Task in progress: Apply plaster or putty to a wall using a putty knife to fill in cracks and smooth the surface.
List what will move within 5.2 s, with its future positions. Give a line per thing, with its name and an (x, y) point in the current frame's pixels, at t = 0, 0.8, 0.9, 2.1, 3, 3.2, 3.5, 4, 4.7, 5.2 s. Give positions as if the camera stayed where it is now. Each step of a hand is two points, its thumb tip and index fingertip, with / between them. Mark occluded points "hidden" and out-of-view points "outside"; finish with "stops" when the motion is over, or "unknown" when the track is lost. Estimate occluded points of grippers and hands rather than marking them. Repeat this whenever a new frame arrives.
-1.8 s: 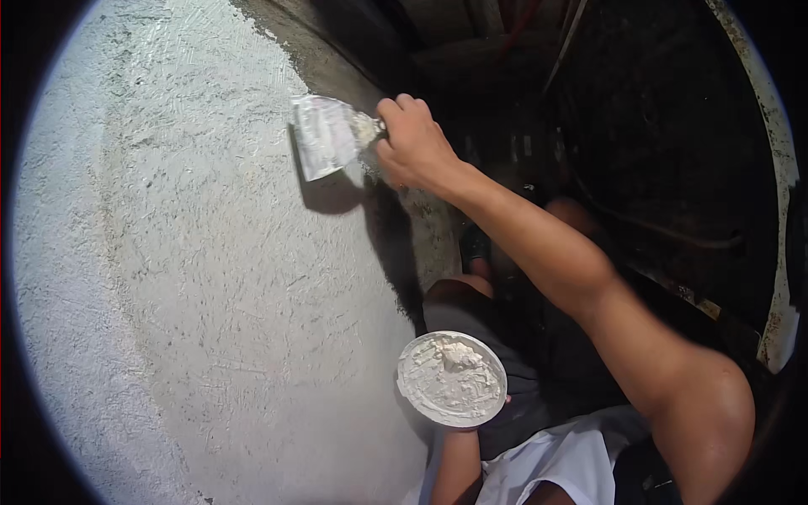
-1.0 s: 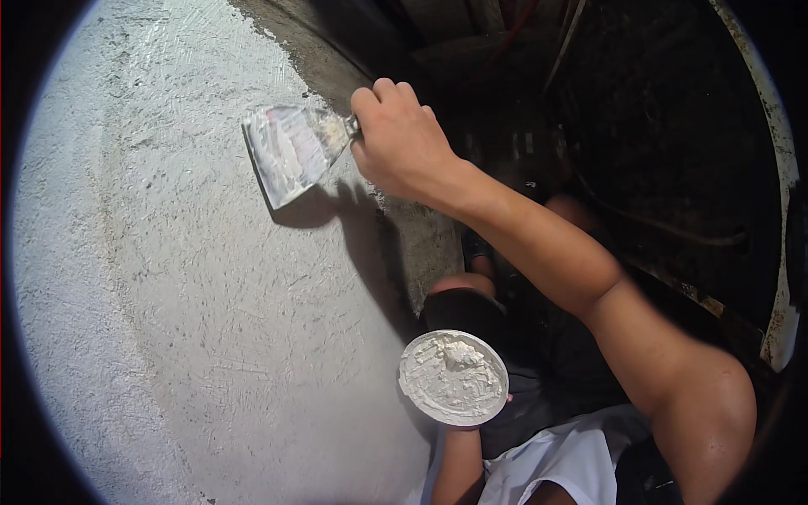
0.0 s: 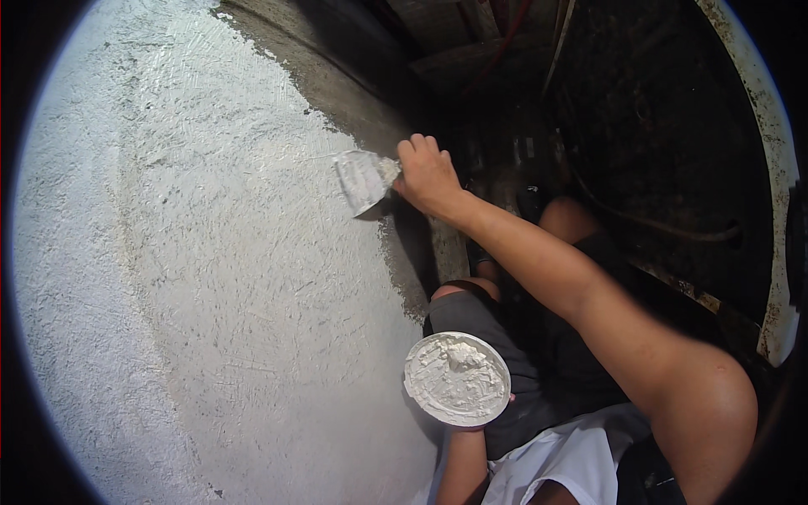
metal putty knife with black handle: (375, 177) (412, 130) (419, 102) (282, 37) (286, 17) (274, 43) (267, 14) (326, 0) (271, 23) (372, 164)
round lid of white putty: (457, 379) (458, 368) (458, 367) (466, 359) (460, 360) stops
left hand: (422, 387)/(462, 353) (423, 372)/(455, 341) (423, 372)/(455, 341) (425, 368)/(456, 337) (418, 377)/(451, 335) (419, 374)/(446, 339) (420, 372)/(453, 337) (421, 372)/(456, 337) (417, 373)/(450, 335) (413, 378)/(446, 339)
right hand: (405, 172)/(404, 157) (430, 153)/(430, 151) (431, 134)/(428, 126) (325, 71)/(303, 38) (326, 36)/(332, 36) (306, 87)/(308, 87) (306, 42)/(314, 47) (350, 14)/(349, 40) (299, 55)/(290, 68) (434, 198)/(441, 225)

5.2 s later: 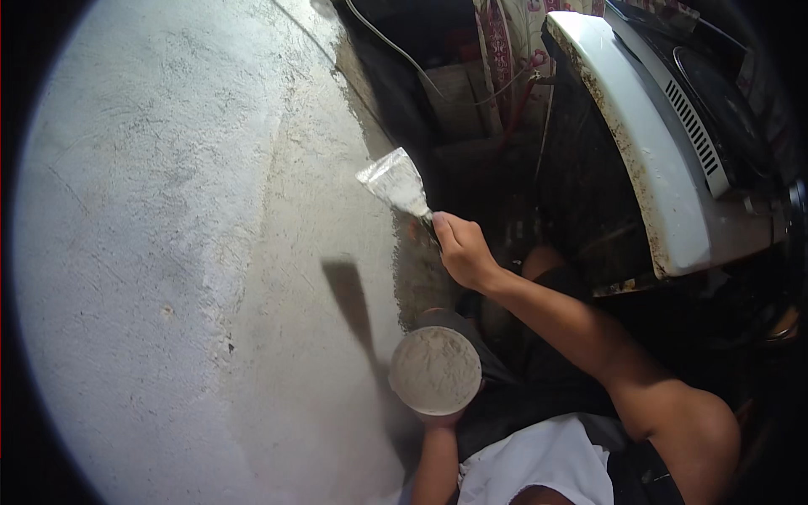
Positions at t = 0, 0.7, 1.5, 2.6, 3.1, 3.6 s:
metal putty knife with black handle: (404, 191) (561, 298) (521, 290) (496, 307) (492, 321) (495, 316)
round lid of white putty: (436, 370) (456, 335) (459, 331) (465, 330) (472, 330) (473, 331)
left hand: (396, 378)/(429, 347) (415, 343)/(448, 306) (409, 346)/(437, 307) (416, 342)/(449, 306) (424, 337)/(460, 305) (424, 336)/(460, 304)
right hand: (436, 214)/(438, 238) (580, 328)/(575, 329) (548, 321)/(554, 304) (531, 333)/(530, 312) (530, 341)/(523, 323) (528, 342)/(525, 326)

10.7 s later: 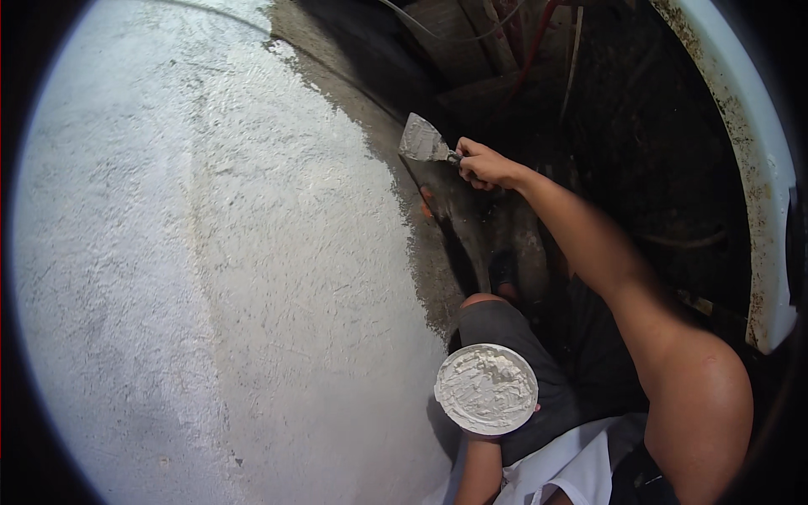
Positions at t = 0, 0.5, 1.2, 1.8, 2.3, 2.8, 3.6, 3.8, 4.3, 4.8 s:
metal putty knife with black handle: (431, 145) (442, 134) (398, 160) (411, 167) (399, 166) (404, 178) (416, 162) (445, 132) (449, 141) (524, 234)
right hand: (464, 170)/(460, 160) (462, 162)/(461, 150) (427, 166)/(418, 154) (431, 182)/(436, 166) (430, 181)/(433, 173) (429, 189)/(429, 180) (442, 180)/(441, 169) (448, 171)/(431, 164) (461, 179)/(463, 181) (558, 267)/(549, 265)

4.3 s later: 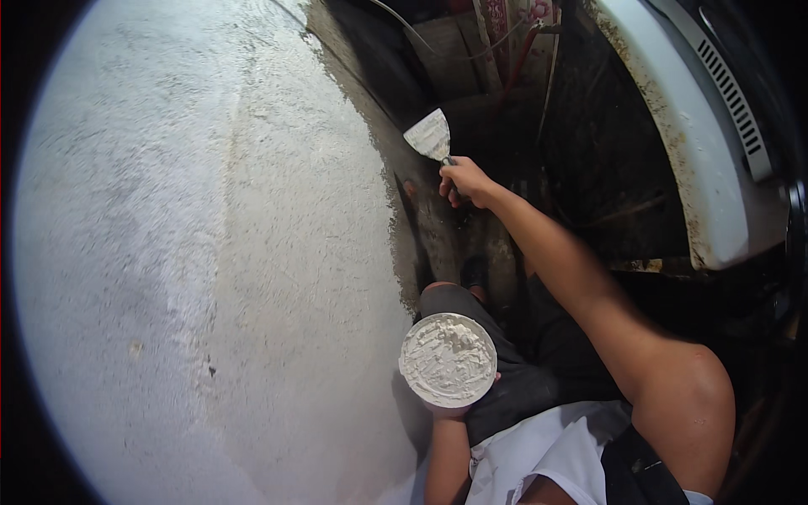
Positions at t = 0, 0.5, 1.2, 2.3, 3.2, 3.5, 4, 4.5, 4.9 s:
metal putty knife with black handle: (434, 141) (491, 217) (549, 281) (519, 319) (508, 327) (509, 326) (515, 330) (521, 332) (525, 335)
round lid of white putty: (448, 360) (447, 355) (484, 304) (465, 307) (460, 313) stops
left hand: (402, 368)/(437, 334) (405, 360)/(439, 325) (438, 312)/(467, 280) (426, 318)/(452, 283) (401, 345)/(430, 288) stops
right hand: (441, 175)/(442, 177) (520, 249)/(512, 248) (581, 301)/(573, 277) (555, 337)/(548, 322) (548, 341)/(536, 329) (550, 343)/(536, 330) (553, 346)/(540, 333) (562, 348)/(547, 335) (566, 351)/(552, 338)

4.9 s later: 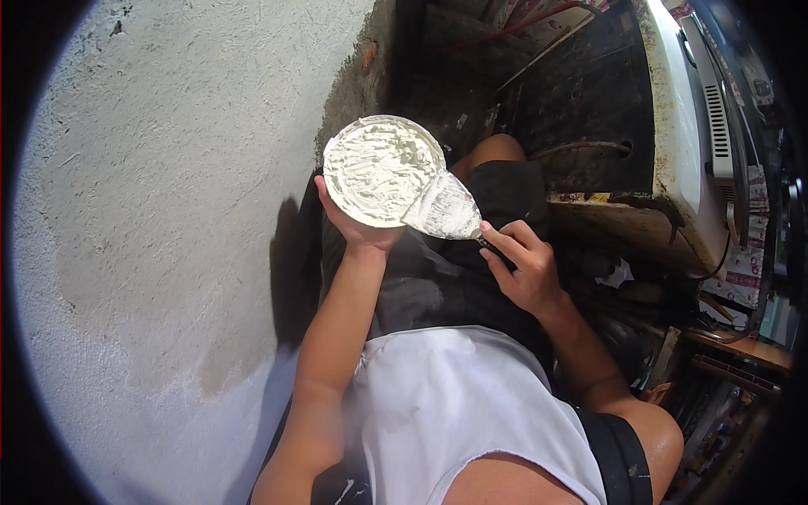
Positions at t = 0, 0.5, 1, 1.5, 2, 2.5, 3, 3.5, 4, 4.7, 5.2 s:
metal putty knife with black handle: (452, 213) (454, 214) (456, 215) (502, 192) (504, 183) (480, 191) (467, 194) (451, 187) (441, 184) (446, 177) (449, 167)
round lid of white putty: (382, 169) (381, 169) (375, 168) (367, 166) (368, 173) (368, 177) (374, 184) (363, 192) (356, 193) (357, 192) (362, 190)

